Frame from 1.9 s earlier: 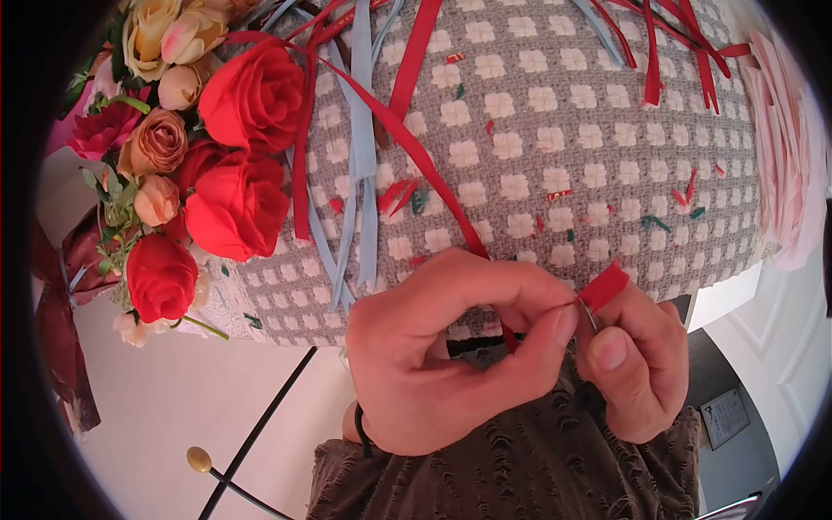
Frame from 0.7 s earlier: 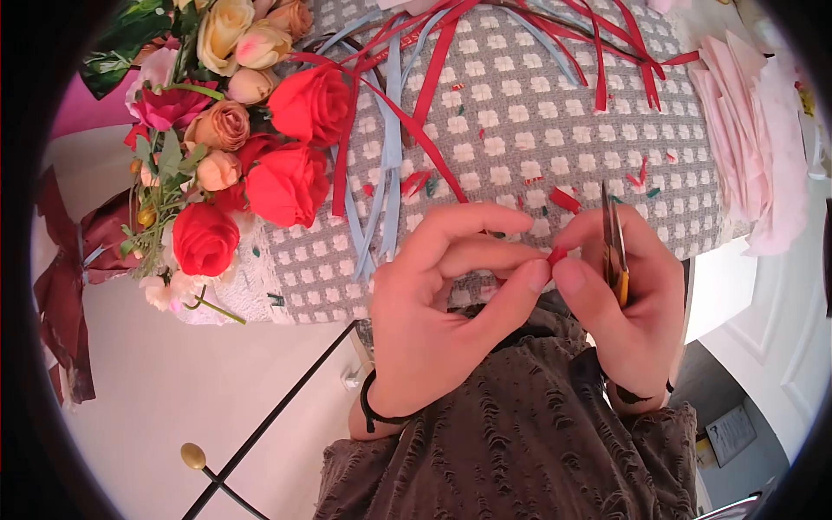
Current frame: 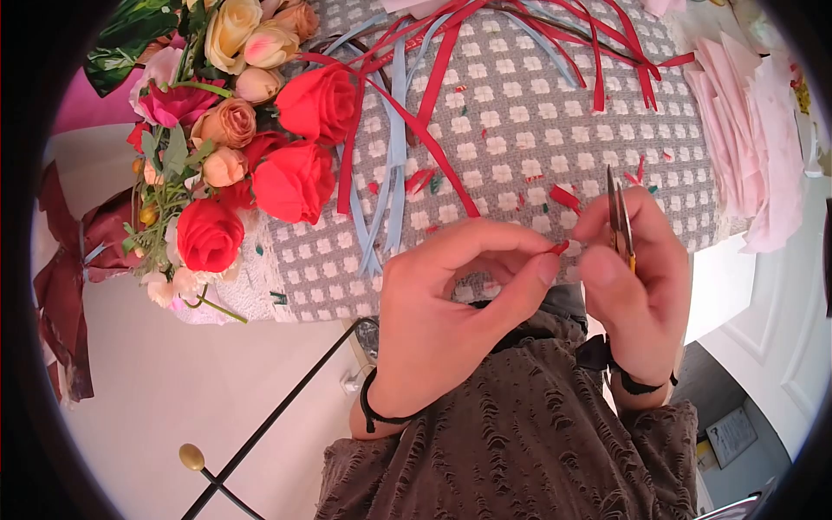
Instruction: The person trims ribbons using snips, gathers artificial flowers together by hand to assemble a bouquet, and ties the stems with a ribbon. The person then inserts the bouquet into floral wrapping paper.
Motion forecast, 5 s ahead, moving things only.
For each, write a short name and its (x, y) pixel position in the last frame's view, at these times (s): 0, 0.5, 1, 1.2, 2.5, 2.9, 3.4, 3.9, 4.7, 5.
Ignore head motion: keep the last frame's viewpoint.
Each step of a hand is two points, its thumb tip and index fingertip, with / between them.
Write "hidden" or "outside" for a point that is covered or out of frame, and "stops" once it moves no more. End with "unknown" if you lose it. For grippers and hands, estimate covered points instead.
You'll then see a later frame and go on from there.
yellow-handled thread snips: (623, 234) (556, 271) (557, 274) (559, 274) (561, 271) (562, 274) (563, 276) (563, 282) (571, 280) (568, 272)
red satin ribbon: (559, 248) (540, 241) (541, 239) (545, 241) (549, 242) (550, 247) (550, 253) stops
left hand: (540, 271)/(538, 245) (530, 261)/(523, 239) (531, 267)/(523, 238) (533, 267)/(527, 243) (537, 265)/(527, 245) (537, 270)/(527, 249) stops
right hand: (585, 253)/(580, 240) (546, 285)/(539, 274) (541, 294)/(534, 281) (544, 292)/(535, 284) (550, 291)/(535, 286) (548, 293)/(539, 284) (549, 294)/(542, 285) (550, 300)/(543, 295) (564, 295)/(557, 287) (555, 294)/(551, 287)

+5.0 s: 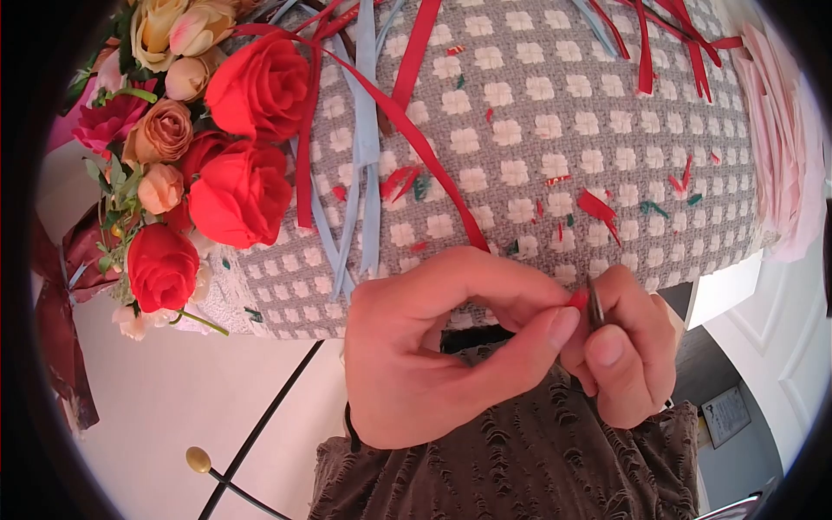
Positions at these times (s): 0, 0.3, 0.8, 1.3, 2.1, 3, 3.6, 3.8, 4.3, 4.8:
yellow-handled thread snips: (595, 316) (646, 318) (732, 474) (704, 485) (671, 438) (619, 403) (621, 399) (608, 392) (587, 389) (584, 383)
red satin ribbon: (578, 300) (571, 297) outside outside (548, 452) (463, 349) (460, 341) (458, 342) (450, 340) (430, 342)
left hand: (550, 330)/(547, 304) (544, 318)/(540, 300) (510, 490)/(627, 505) outside/(771, 454) outside (485, 419)/(486, 410) (477, 412)/(460, 405) (460, 410)/(457, 406) (454, 412)/(452, 406) (463, 407)/(457, 400)
right hand: (579, 354)/(570, 325) (645, 336)/(605, 312) (681, 498)/(644, 479) outside/(607, 505) (577, 470)/(568, 460) (522, 421)/(510, 397) (510, 413)/(514, 402) (510, 414)/(510, 401) (500, 425)/(514, 401) (495, 402)/(501, 391)

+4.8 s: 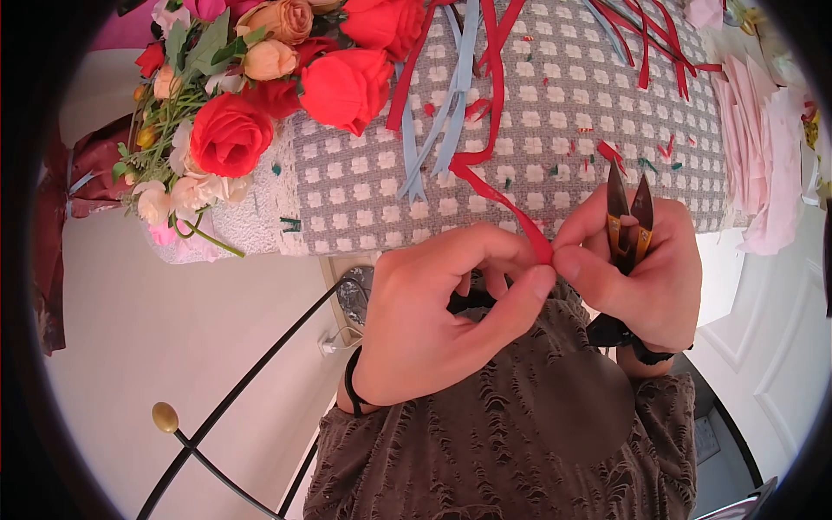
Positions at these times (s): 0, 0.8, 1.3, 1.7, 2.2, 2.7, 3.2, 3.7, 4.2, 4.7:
yellow-handled thread snips: (628, 230) (633, 240) (638, 183) (596, 149) (582, 153) (584, 156) (585, 159) (590, 160) (591, 160) (597, 161)
red satin ribbon: (511, 208) (548, 261) (566, 145) (573, 157) (568, 138) (567, 135) (566, 138) (567, 138) (575, 146) (574, 146)
left hand: (530, 276)/(525, 269) (512, 265)/(526, 216) (565, 170)/(545, 149) (568, 156)/(559, 128) (559, 153)/(551, 123) (560, 164)/(554, 127) (559, 165)/(543, 134) (558, 159)/(545, 122) (562, 167)/(561, 128) (560, 165)/(556, 129)
right hand: (561, 261)/(566, 250) (585, 260)/(589, 264) (668, 162)/(609, 172) (596, 162)/(583, 159) (584, 162)/(584, 177) (580, 160)/(580, 169) (580, 162)/(577, 169) (583, 163)/(577, 163) (583, 164)/(581, 166) (589, 163)/(584, 168)

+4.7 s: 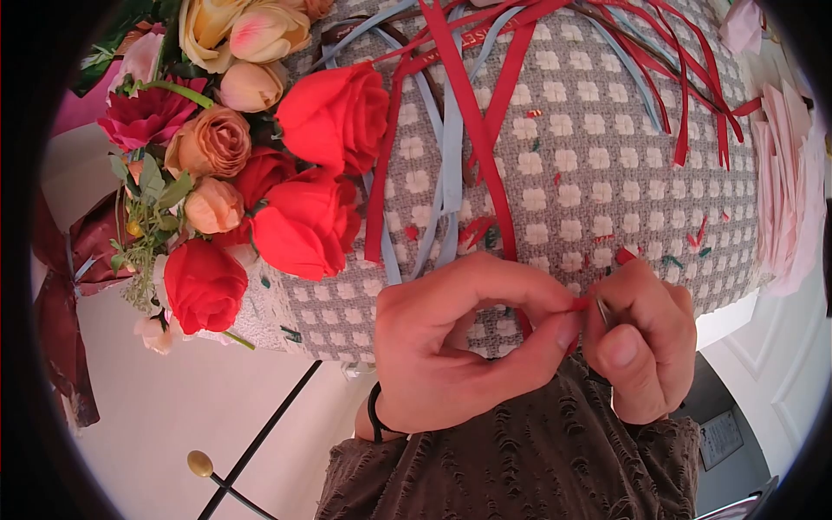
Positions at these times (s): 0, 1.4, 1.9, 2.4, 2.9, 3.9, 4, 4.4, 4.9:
yellow-handled thread snips: (605, 315) hidden hidden (712, 203) stops
red satin ribbon: (578, 305) (686, 486) hidden hidden hidden (696, 215) (666, 170) (608, 180) (608, 180)

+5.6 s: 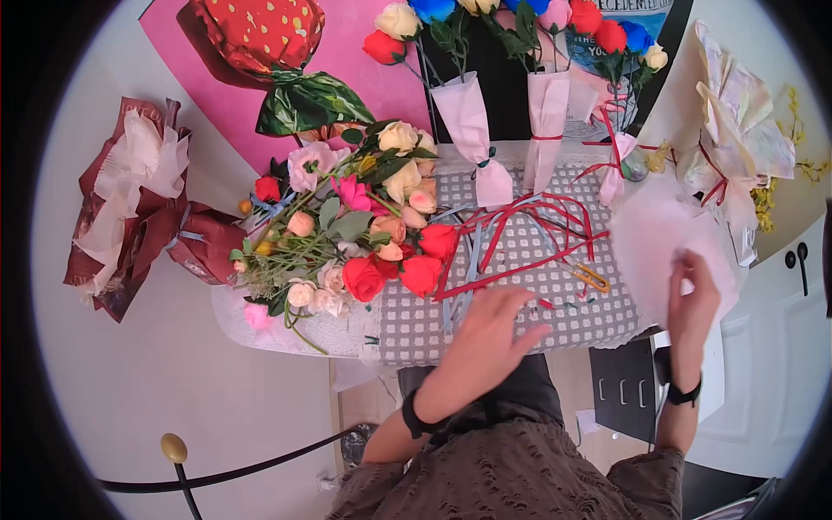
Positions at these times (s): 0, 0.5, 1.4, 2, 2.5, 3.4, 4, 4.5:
pale pink wrapping paper sheet: (670, 247) (624, 254) (576, 261) stops
red rose on a long stem: (364, 278) (364, 278) (364, 278) (364, 278) (364, 278) (324, 40) (203, 26) (192, 23)
red rose on a long stem: (438, 242) (438, 242) (438, 242) (438, 242) (438, 242) (448, 110) (397, 171) (391, 182)
left hand: (542, 333)/(528, 292) (571, 327)/(559, 292) (281, 253)/(281, 240) (326, 250)/(335, 241) (340, 262)/(343, 256) (323, 92)/(328, 84) (236, 51)/(242, 51) (232, 67)/(241, 48)
right hand: (681, 268)/(683, 253) (644, 338)/(633, 301) (570, 321)/(570, 291) (565, 325)/(566, 293) (557, 327)/(560, 295) (554, 327)/(559, 297) (553, 327)/(558, 296) (424, 224)/(424, 198)

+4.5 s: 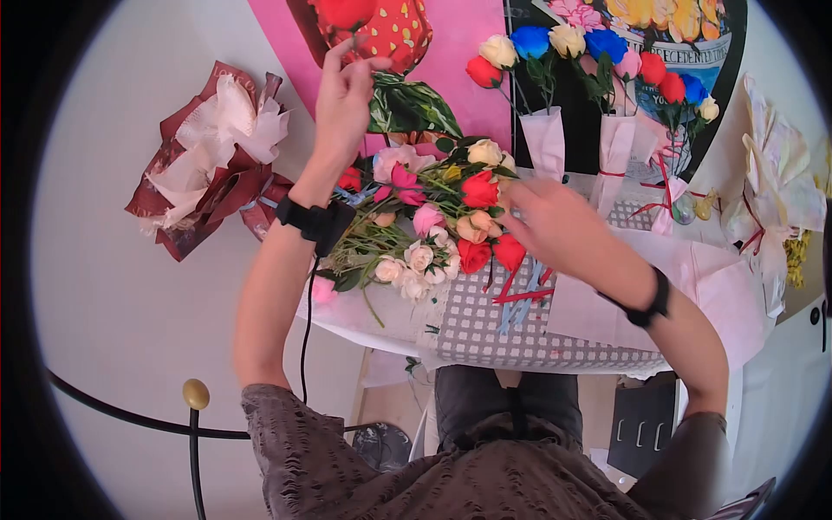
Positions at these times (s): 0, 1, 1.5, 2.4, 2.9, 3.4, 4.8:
red rose on a long stem: (345, 9) (344, 65) (380, 129) (453, 111) (558, 32) (523, 76) (281, 137)
red rose on a long stem: (480, 190) (557, 90) (462, 61) (486, 78) (565, 33) (578, 77) (360, 109)
sprig of small blush-white roses: (416, 265) (416, 265) (416, 265) (416, 265) (416, 265) (416, 265) (397, 268)
left hand: (367, 59)/(373, 45) (367, 178)/(389, 178) (474, 220)/(485, 192) (507, 269)/(512, 237) (527, 294)/(540, 303) (514, 304)/(510, 267) (380, 280)/(385, 284)
right hand: (512, 225)/(515, 204) (570, 150)/(550, 147) (536, 245)/(542, 204) (513, 286)/(508, 281) (534, 266)/(526, 267) (517, 265)/(513, 269) (416, 266)/(413, 238)

